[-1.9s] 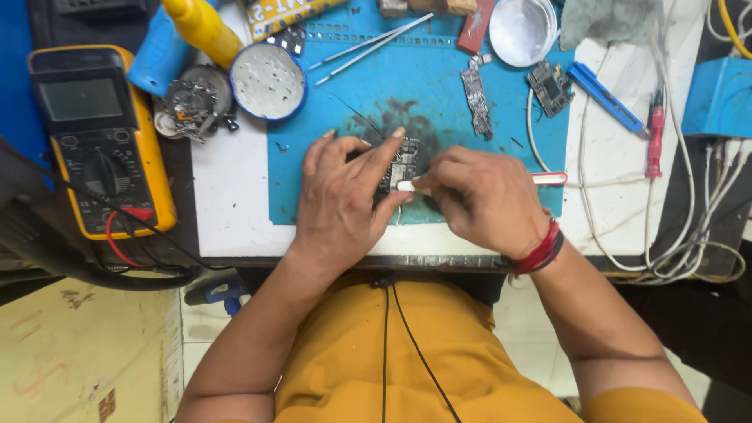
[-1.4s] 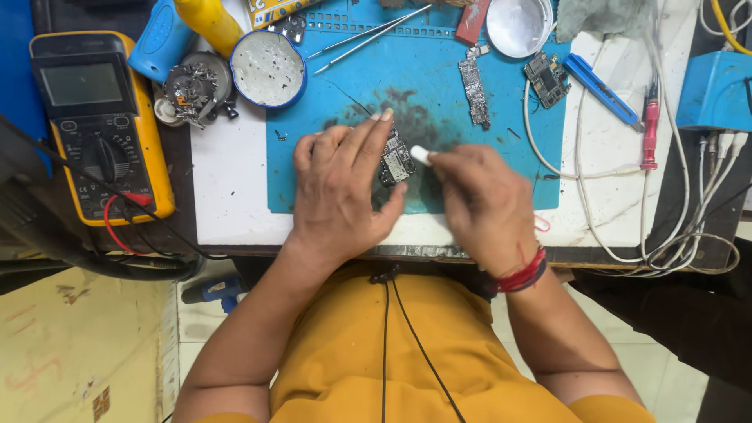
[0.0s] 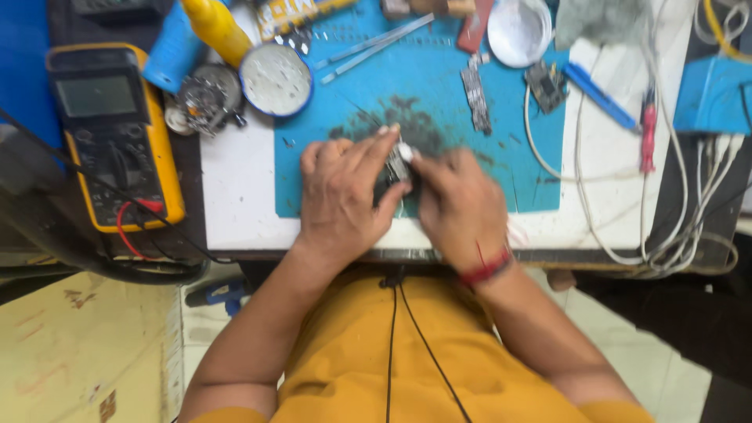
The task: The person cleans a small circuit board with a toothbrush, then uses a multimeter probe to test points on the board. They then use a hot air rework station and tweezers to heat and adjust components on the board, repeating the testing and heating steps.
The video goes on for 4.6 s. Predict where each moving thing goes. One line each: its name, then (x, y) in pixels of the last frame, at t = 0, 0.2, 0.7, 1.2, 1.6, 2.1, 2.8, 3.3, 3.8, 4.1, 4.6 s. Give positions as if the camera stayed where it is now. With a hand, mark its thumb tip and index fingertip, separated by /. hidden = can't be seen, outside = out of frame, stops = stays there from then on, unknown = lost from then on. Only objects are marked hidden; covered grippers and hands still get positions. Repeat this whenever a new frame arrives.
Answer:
small circuit board with silver shield: (396, 165) (398, 159) (401, 168) (405, 172) (400, 167) (401, 166) (394, 153) stops
red and white toothbrush: (461, 193) (467, 197) (469, 203) (506, 206) (494, 135) stops
green test probe: hidden hidden hidden hidden hidden hidden (554, 186) (486, 207) (479, 203) (476, 203) (469, 205)
left hand: (405, 188)/(394, 126) (406, 184)/(393, 122) (406, 191)/(396, 132) (407, 197)/(397, 140) (392, 197)/(396, 144) (415, 196)/(384, 154) (395, 183)/(375, 142) (392, 179)/(378, 143) (397, 178)/(371, 137) (391, 174)/(375, 139) (392, 176)/(379, 144)
right hand: (424, 177)/(409, 155) (430, 179)/(414, 156) (431, 183)/(416, 166) (466, 195)/(449, 185) (683, 90)/(701, 86) outside (572, 181)/(578, 181) (469, 195)/(480, 189) (456, 189)/(466, 184) (454, 188)/(463, 183) (444, 190)/(455, 185)

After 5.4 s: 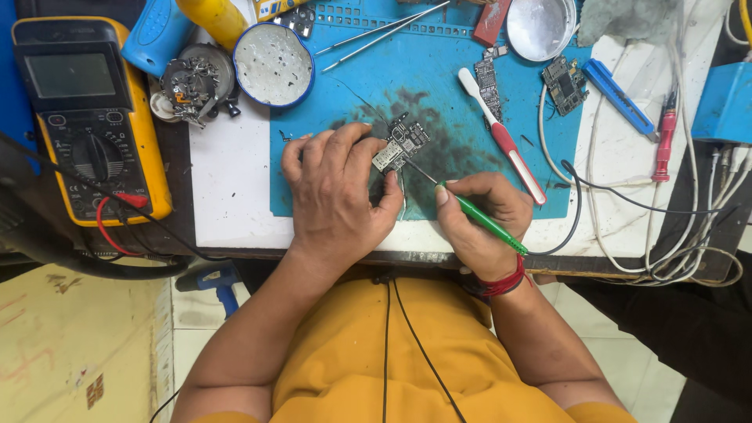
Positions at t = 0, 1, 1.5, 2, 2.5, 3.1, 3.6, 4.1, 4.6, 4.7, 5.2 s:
small circuit board with silver shield: (401, 142) (402, 145) (401, 145) (402, 144) (404, 147) (404, 158) stops
green test probe: (469, 208) (470, 210) (468, 210) (468, 211) (477, 208) (487, 199) (477, 208) (470, 207) stops
left hand: (392, 177)/(379, 144) (392, 177)/(378, 144) (393, 178)/(378, 143) (393, 177)/(379, 143) (393, 180)/(383, 143) (382, 178)/(376, 153) (382, 179)/(383, 160) stops
right hand: (443, 192)/(455, 188) (444, 192)/(455, 191) (445, 192)/(458, 190) (443, 193)/(456, 191) (457, 189)/(467, 182) (461, 186)/(472, 175) (454, 193)/(463, 189) (445, 194)/(456, 190) stops

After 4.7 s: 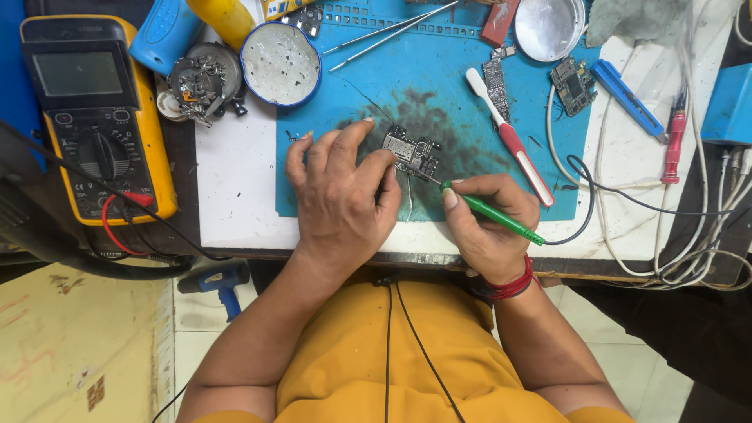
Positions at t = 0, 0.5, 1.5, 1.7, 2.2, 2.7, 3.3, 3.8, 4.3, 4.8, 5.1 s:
green test probe: (476, 204) (477, 205) (479, 206) (488, 208) (445, 194) (485, 204) (470, 211) stops
left hand: (391, 173)/(390, 157) (391, 173)/(390, 159) (391, 174)/(390, 158) (393, 171)/(387, 157) (386, 170)/(396, 146) (409, 194)/(398, 125) (410, 195)/(401, 128) stops
right hand: (450, 192)/(460, 188) (451, 192)/(461, 186) (455, 192)/(463, 185) (457, 185)/(465, 163) (425, 200)/(432, 167) (466, 194)/(472, 177) (446, 197)/(454, 190) stops

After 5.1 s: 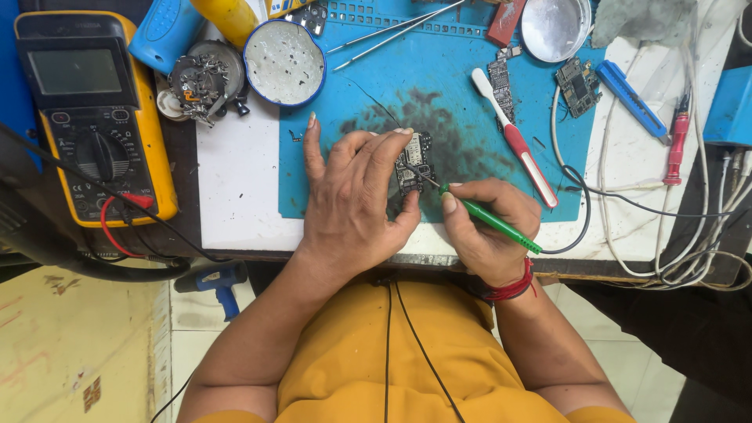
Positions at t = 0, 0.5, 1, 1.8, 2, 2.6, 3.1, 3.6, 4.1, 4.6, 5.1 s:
green test probe: (472, 209) (473, 210) (473, 208) (487, 206) (504, 200) (503, 197) (496, 198) (497, 203) (503, 202) (490, 200) (489, 200)
left hand: (412, 193)/(404, 129) (412, 194)/(403, 131) (412, 194)/(403, 130) (410, 195)/(404, 131) (415, 197)/(405, 136) (410, 190)/(403, 137) (413, 200)/(410, 133) (415, 194)/(405, 152) (409, 187)/(403, 144) (407, 187)/(405, 168) (406, 187)/(405, 170)
right hand: (450, 194)/(457, 188) (450, 195)/(457, 188) (448, 195)/(457, 188) (469, 192)/(477, 183) (485, 187)/(495, 176) (484, 187)/(497, 174) (476, 186)/(484, 174) (476, 188)/(485, 179) (479, 190)/(488, 182) (468, 187)/(476, 180) (466, 187)/(474, 180)

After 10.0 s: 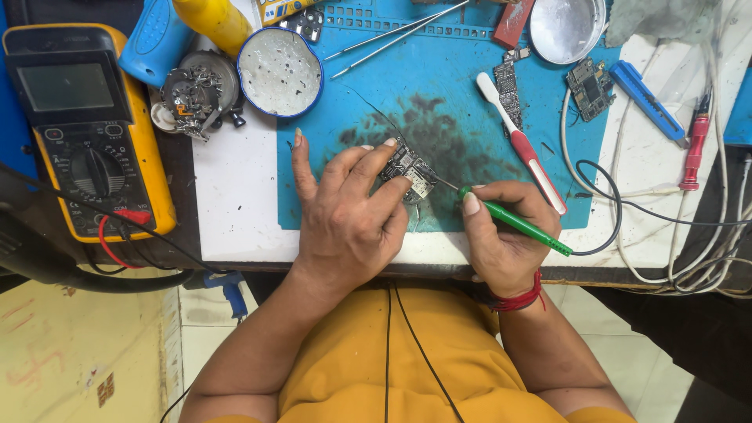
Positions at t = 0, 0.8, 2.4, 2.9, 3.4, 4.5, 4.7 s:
metal tweezers: (397, 34) (397, 34) (397, 34) (397, 34) (397, 34) (538, 163) (565, 231)
left hand: (397, 199)/(405, 181) (395, 197)/(403, 179) (410, 207)/(404, 190) (414, 207)/(404, 187) (450, 246)/(430, 210) (321, 387)/(290, 340) (95, 316)/outside

